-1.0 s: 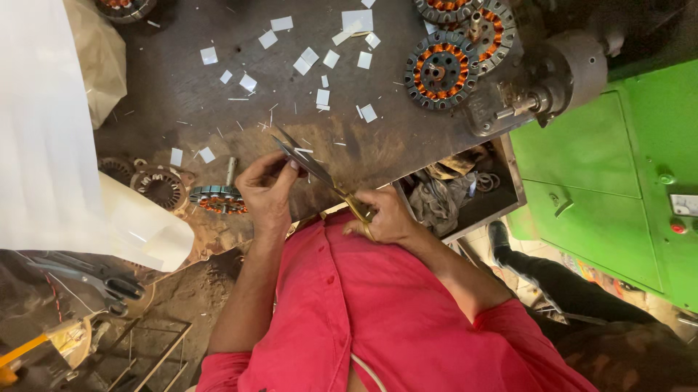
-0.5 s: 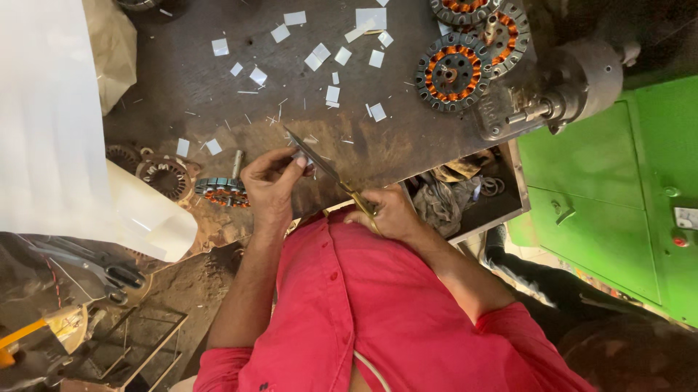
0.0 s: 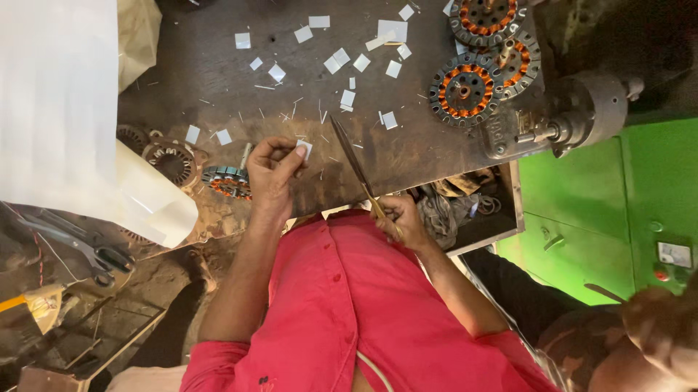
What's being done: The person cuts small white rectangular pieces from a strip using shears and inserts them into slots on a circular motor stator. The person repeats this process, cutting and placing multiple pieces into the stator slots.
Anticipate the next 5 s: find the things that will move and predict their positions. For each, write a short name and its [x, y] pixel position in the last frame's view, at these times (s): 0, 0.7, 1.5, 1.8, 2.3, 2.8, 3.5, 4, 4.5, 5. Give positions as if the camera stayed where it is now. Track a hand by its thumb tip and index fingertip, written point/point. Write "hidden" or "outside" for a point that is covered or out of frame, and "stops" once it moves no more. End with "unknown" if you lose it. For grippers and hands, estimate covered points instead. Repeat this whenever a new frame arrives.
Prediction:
brass-handled shears: [365, 185] [342, 196] [353, 152] [352, 138] [352, 138] [352, 138] [352, 138] [352, 138] [352, 138] [360, 155]
small white insulation piece: [304, 149] [303, 167] [299, 174] [307, 196] [292, 185] [261, 159] [269, 157] [271, 156] [248, 145] [226, 136]
copper-wound motor stator with shaft: [229, 182] [229, 182] [229, 182] [229, 182] [269, 170] [272, 166] [290, 172] [304, 176] [284, 180] [279, 191]
left hand: [301, 149]/[293, 138] [303, 169]/[300, 158] [282, 179]/[292, 163] [289, 206]/[291, 187] [262, 177]/[252, 153] [256, 164]/[244, 151] [260, 164]/[250, 149] [265, 162]/[253, 145] [249, 152]/[244, 141] [219, 139]/[222, 127]
right hand: [379, 224]/[375, 219] [348, 242]/[352, 211] [353, 192]/[361, 181] [313, 191]/[311, 177] [295, 191]/[297, 185] [262, 163]/[263, 162] [274, 163]/[283, 134] [277, 157]/[289, 124] [297, 155]/[304, 137] [356, 185]/[358, 176]

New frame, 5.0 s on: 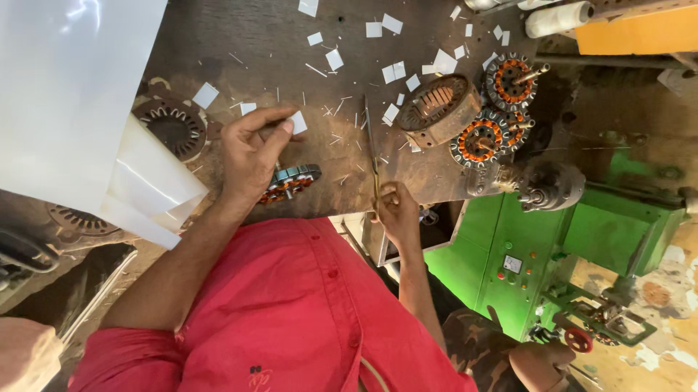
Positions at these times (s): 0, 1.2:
brass-handled shears: [374, 166] [333, 182]
small white insulation piece: [297, 123] [311, 113]
left hand: [288, 124]/[294, 109] [306, 120]/[304, 103]
right hand: [376, 201]/[378, 192] [327, 212]/[341, 203]

